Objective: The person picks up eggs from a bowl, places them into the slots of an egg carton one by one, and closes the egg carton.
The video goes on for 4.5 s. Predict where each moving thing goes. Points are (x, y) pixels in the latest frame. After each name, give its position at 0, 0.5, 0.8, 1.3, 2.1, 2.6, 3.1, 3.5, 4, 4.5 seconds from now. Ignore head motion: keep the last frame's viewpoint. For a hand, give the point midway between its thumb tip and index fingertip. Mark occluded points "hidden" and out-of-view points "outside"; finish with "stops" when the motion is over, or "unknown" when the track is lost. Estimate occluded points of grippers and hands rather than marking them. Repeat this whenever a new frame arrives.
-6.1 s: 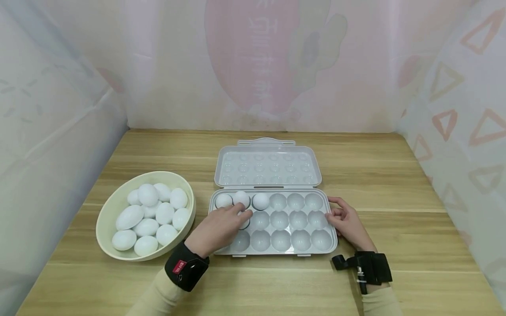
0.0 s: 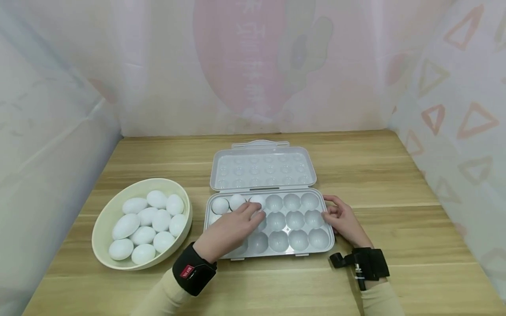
left hand: (245, 219) (249, 223) (253, 223) (253, 224) (236, 216) (206, 204) (167, 200) (144, 208) (124, 213) (123, 225)

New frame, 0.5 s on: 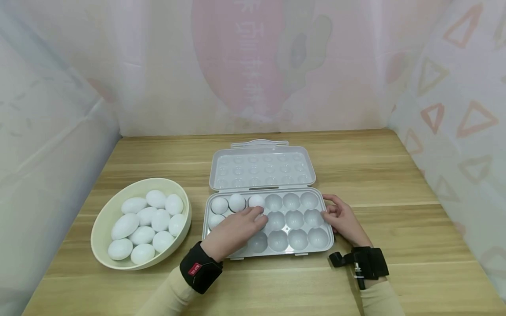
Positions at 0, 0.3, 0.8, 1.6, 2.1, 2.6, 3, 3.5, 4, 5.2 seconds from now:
white egg: (125, 226) (125, 226) (125, 226) (125, 226) (125, 226) (125, 226) (125, 226) (125, 226) (124, 225) (134, 214)
left hand: (248, 222) (252, 223) (252, 224) (236, 216) (206, 204) (166, 200) (143, 207) (123, 213) (123, 225) (129, 211)

